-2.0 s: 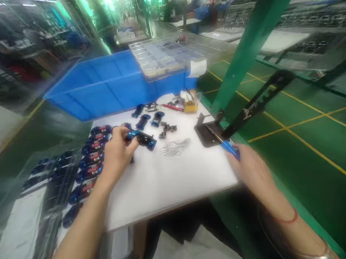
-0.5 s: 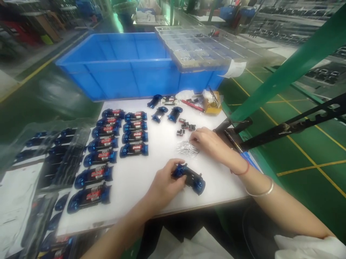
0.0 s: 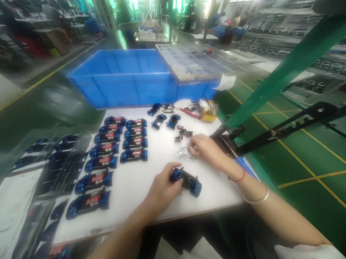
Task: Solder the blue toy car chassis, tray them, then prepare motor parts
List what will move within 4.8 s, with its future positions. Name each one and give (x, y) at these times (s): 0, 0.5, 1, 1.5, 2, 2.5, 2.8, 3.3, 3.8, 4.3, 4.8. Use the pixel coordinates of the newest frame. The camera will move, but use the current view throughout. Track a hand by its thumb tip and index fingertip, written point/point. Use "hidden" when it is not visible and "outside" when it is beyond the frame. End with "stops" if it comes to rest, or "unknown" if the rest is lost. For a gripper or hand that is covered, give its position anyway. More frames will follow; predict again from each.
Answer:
blue toy car chassis: (186, 181) (187, 184) (187, 185) (189, 189) (190, 186) (186, 174) (183, 172) (186, 174) (182, 171) (187, 177) (184, 171)
thin silver metal pin: (189, 150) (188, 160) (179, 169) (191, 179) (191, 179) (190, 173) (185, 170) (188, 171) hidden hidden hidden
left hand: (180, 180)/(181, 166) (184, 180)/(186, 179) (183, 173)/(181, 179) (185, 181)/(187, 188) (185, 181)/(188, 184) (180, 177)/(182, 161) (180, 175)/(178, 160) (181, 178)/(186, 175) (182, 176)/(184, 176) (183, 177)/(184, 179) (178, 175)/(184, 165)
right hand: (194, 147)/(193, 151) (191, 163)/(187, 161) (183, 174)/(183, 171) (201, 177)/(200, 184) (201, 183)/(197, 186) (202, 179)/(196, 179) (197, 177)/(190, 176) (194, 170)/(193, 170) (184, 173)/(183, 174) (199, 173)/(192, 172) (201, 175)/(192, 174)

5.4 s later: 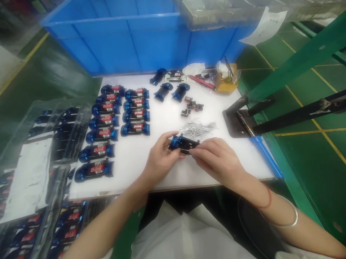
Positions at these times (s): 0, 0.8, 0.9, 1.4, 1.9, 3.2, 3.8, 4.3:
blue toy car chassis: (184, 144) (186, 142) (186, 143) (188, 146) (189, 145) (188, 145) (187, 151) (190, 161)
left hand: (181, 149)/(180, 133) (181, 150)/(179, 133) (181, 152)/(180, 134) (181, 157)/(181, 138) (181, 158)/(182, 138) (182, 157)/(181, 140) (186, 161)/(179, 145) (189, 166)/(181, 154)
right hand: (197, 153)/(190, 155) (195, 153)/(188, 152) (196, 154)/(189, 153) (198, 154)/(191, 154) (199, 154)/(191, 154) (198, 155)/(189, 157) (197, 160)/(192, 165) (203, 167)/(201, 169)

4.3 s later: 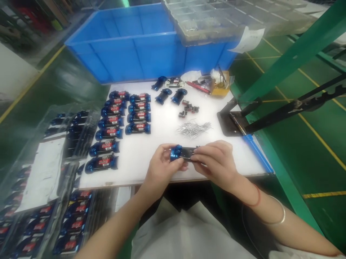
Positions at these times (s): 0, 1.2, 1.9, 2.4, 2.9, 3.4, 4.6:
blue toy car chassis: (184, 153) (181, 149) (182, 148) (182, 148) (182, 149) (185, 151) (196, 167)
blue-handled soldering iron: (249, 141) (249, 141) (229, 167) (220, 167) (219, 167) (229, 146) (215, 144)
left hand: (183, 157)/(177, 149) (179, 146)/(179, 147) (181, 146)/(183, 148) (181, 147)/(185, 151) (181, 147)/(185, 150) (183, 152)/(186, 150) (190, 183)/(197, 180)
right hand: (195, 158)/(193, 160) (249, 148)/(254, 145) (238, 179)/(231, 168) (228, 177)/(222, 166) (226, 178)/(219, 166) (226, 154)/(226, 159) (200, 159)/(203, 151)

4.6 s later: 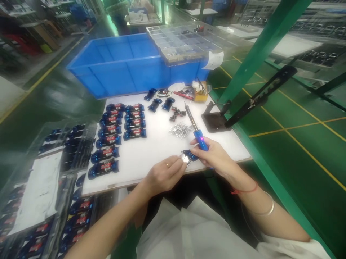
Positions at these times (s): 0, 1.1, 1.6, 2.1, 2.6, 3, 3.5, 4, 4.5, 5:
blue toy car chassis: (187, 157) (166, 144) (167, 146) (168, 145) (174, 147) (182, 148) (184, 149) (184, 150) (183, 153) (180, 152)
blue-handled soldering iron: (198, 136) (174, 112) (183, 108) (208, 135) (207, 144) (198, 143) (199, 144) (201, 144) (201, 143) (194, 141)
small red and silver toy engine part: hidden hidden (179, 115) (200, 147) (202, 148) (189, 148) (188, 149) (189, 150) (188, 151) hidden
left hand: (183, 169)/(188, 166) (162, 145)/(158, 139) (162, 147)/(159, 139) (165, 147)/(160, 139) (170, 149)/(167, 142) (181, 154)/(176, 141) (185, 158)/(181, 143) (188, 160)/(183, 143) (178, 150)/(180, 142) (186, 157)/(183, 151)
right hand: (188, 149)/(192, 145) (173, 120)/(173, 119) (178, 118)/(180, 119) (202, 143)/(204, 146) (202, 149)/(202, 149) (188, 149)/(189, 148) (189, 150)/(189, 149) (190, 150)/(190, 149) (188, 152)/(190, 151) (183, 153)/(184, 153)

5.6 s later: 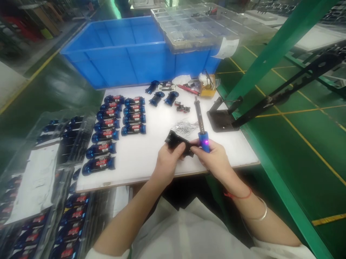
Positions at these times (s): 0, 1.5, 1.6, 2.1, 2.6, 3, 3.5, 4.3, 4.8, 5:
blue toy car chassis: (180, 144) (175, 139) (175, 139) (175, 139) (175, 139) (175, 139) (175, 139) (175, 140) (188, 152) (195, 156)
blue-handled soldering iron: (204, 137) (213, 164) (214, 166) (212, 166) (212, 165) (217, 164) (214, 163) (220, 159) (207, 136) (206, 138)
left hand: (184, 143)/(183, 145) (175, 142)/(170, 135) (175, 141)/(170, 135) (175, 142)/(170, 135) (175, 142)/(169, 135) (175, 142)/(169, 135) (175, 142)/(170, 135) (175, 142)/(169, 135) (184, 156)/(187, 148) (187, 162)/(198, 156)
right hand: (190, 147)/(190, 144) (219, 172)/(211, 165) (219, 173)/(211, 165) (217, 173)/(209, 165) (216, 170)/(213, 175) (222, 169)/(215, 169) (219, 168)/(212, 168) (226, 162)/(221, 168) (203, 139)/(199, 143) (201, 143)/(197, 144)

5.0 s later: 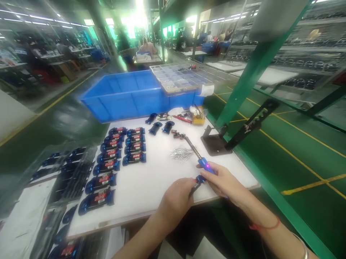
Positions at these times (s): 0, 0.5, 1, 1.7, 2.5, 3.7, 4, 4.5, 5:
blue toy car chassis: (196, 183) (193, 184) (189, 187) (165, 178) (137, 168) stops
blue-handled soldering iron: (203, 163) (201, 162) (203, 162) (190, 169) (213, 163) (228, 155) stops
blue toy car chassis: (155, 128) (155, 128) (155, 128) (155, 128) (155, 128) (160, 146) (175, 170) (178, 176) (180, 178)
small red and silver toy engine part: hidden hidden hidden (166, 175) hidden hidden (137, 167) stops
left hand: (188, 190)/(197, 183) (187, 194)/(198, 190) (186, 191)/(195, 182) (157, 185)/(157, 176) (148, 145)/(149, 140) (160, 152)/(154, 143) (174, 177)/(169, 165) (176, 183)/(174, 171) (178, 183)/(178, 175)
right hand: (199, 170)/(197, 170) (194, 174)/(194, 170) (195, 172)/(194, 167) (181, 178)/(182, 172) (205, 170)/(205, 167) (231, 161)/(232, 156) (206, 156)/(204, 158) (198, 155)/(200, 159) (199, 164)/(198, 164)

